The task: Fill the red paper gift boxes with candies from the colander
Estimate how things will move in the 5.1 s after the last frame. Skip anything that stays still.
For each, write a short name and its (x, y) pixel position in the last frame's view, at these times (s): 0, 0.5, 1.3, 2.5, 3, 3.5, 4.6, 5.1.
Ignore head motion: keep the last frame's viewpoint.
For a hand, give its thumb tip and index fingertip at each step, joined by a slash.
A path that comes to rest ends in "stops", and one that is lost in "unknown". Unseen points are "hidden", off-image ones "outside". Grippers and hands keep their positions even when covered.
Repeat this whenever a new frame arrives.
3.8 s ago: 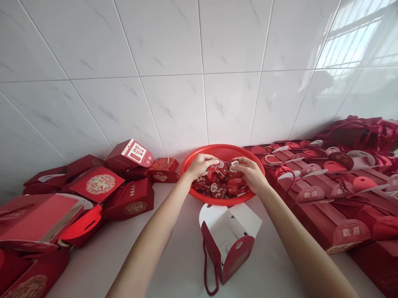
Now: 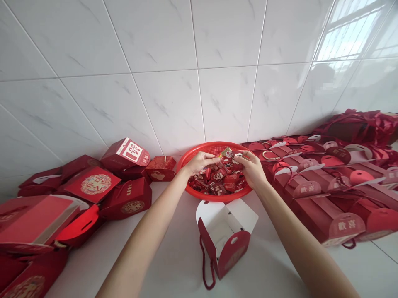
handful of red wrapped candies: (231, 158) (230, 159) (231, 159) (232, 157) (230, 158) (231, 159) (215, 213) hidden
left hand: (222, 160)/(222, 163) (224, 167)/(225, 170) (210, 184)/(216, 177) (214, 160)/(213, 155) (217, 165)/(212, 160) (218, 165)/(214, 162) (207, 200)/(207, 202) (169, 294)/(177, 276)
right hand: (233, 156)/(238, 155) (232, 157)/(237, 154) (234, 156)/(238, 154) (234, 156)/(239, 154) (233, 156)/(238, 155) (233, 156)/(238, 154) (220, 211)/(208, 209) (222, 233)/(216, 228)

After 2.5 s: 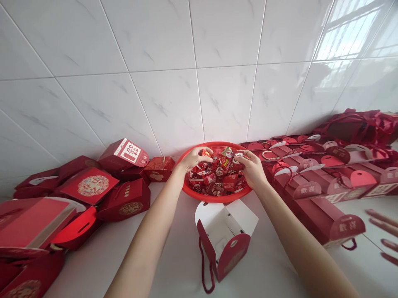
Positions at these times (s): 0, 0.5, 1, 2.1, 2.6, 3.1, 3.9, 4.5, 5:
dark red gift box with rope handles: (225, 240) (225, 240) (225, 240) (225, 240) (225, 240) (225, 240) (225, 240) (225, 248) (218, 261)
handful of red wrapped candies: (231, 158) (229, 159) (230, 159) (214, 215) hidden hidden hidden (218, 260) (218, 260)
red candy packet with gold ends: hidden hidden hidden outside outside outside (207, 229) hidden hidden
left hand: (213, 161)/(212, 155) (216, 165)/(212, 160) (217, 166)/(213, 163) (205, 202)/(206, 204) outside/(176, 280) (172, 274)/(170, 276) (210, 218)/(205, 237) (208, 247)/(204, 237) (208, 286)/(199, 257)
right hand: (234, 156)/(238, 155) (233, 157)/(238, 155) (233, 157)/(237, 155) (219, 213)/(207, 211) (221, 236)/(214, 232) outside (210, 220)/(206, 234) (239, 241)/(235, 222) unknown

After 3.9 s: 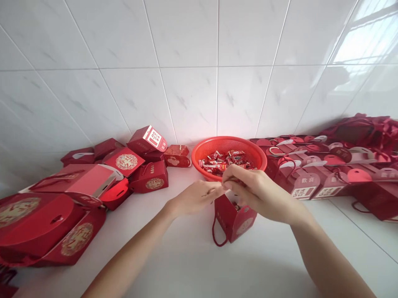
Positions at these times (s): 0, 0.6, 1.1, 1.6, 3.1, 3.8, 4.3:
dark red gift box with rope handles: (235, 216) (234, 213) (229, 220) (232, 220) (228, 215) (231, 217) (248, 210)
left hand: (225, 187)/(219, 203) (222, 209)/(218, 204) (224, 227)/(215, 216) (224, 213)/(225, 188) (224, 218)/(224, 201) (218, 207)/(231, 168) (228, 204)/(234, 180)
right hand: (230, 182)/(227, 191) (247, 206)/(244, 195) unknown

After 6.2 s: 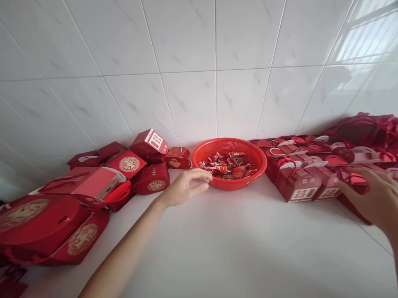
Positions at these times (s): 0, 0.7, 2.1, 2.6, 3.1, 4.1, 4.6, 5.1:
pink-red gift box with double-happiness label: (149, 145) (154, 145) (222, 203) (222, 209) (224, 217) (226, 213) stops
left hand: (209, 186)/(212, 182) (155, 137)/(135, 130) (214, 180)/(224, 194) (210, 185)/(212, 191) (218, 205)/(220, 196) (213, 214)/(216, 186) (220, 169)/(218, 167) (240, 179)/(246, 181)
right hand: (336, 179)/(342, 170) (240, 219)/(232, 219) (224, 208)/(219, 180) (229, 210)/(225, 197) (244, 195)/(235, 196) (249, 174)/(249, 176) (243, 170)/(233, 163) (238, 158)/(239, 156)

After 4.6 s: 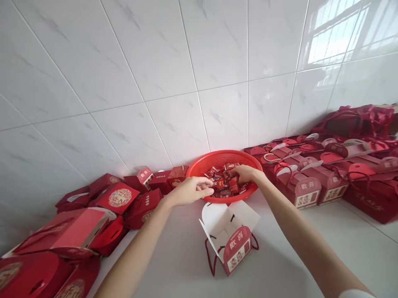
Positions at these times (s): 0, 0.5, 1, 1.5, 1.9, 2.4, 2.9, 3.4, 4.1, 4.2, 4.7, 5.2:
handful of red wrapped candies: hidden (233, 167) (235, 163) (237, 159) (239, 160) (240, 158) (240, 158) (241, 157) (236, 161) (235, 161) (237, 157) (237, 158)
left hand: (215, 189)/(213, 185) (239, 195)/(246, 195) (229, 185)/(230, 180) (223, 176)/(225, 175) (234, 197)/(237, 192) (228, 171)/(231, 165) (237, 197)/(244, 191) (230, 166)/(233, 168) (228, 157)/(230, 157) (228, 157)/(230, 157) (218, 157)/(220, 152) (225, 178)/(232, 170)
right hand: (242, 183)/(230, 176) (233, 171)/(234, 168) (236, 160)/(239, 158) (236, 161)/(238, 157) (236, 162)/(239, 158) (236, 159)/(239, 157) (236, 159)/(240, 158) (237, 159)/(240, 157) (235, 159)/(237, 159) (234, 161)/(235, 160) (236, 156)/(240, 157) (237, 156)/(240, 157)

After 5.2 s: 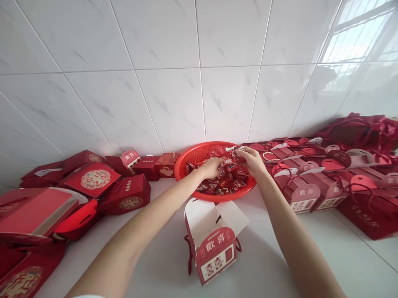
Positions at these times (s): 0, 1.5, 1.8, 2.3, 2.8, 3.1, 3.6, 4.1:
left hand: (218, 173)/(227, 166) (216, 181)/(223, 180) (226, 192)/(220, 185) (228, 196)/(226, 191) (223, 190)/(226, 185) (217, 161)/(221, 160) (218, 159)/(220, 152) (222, 155)/(226, 153)

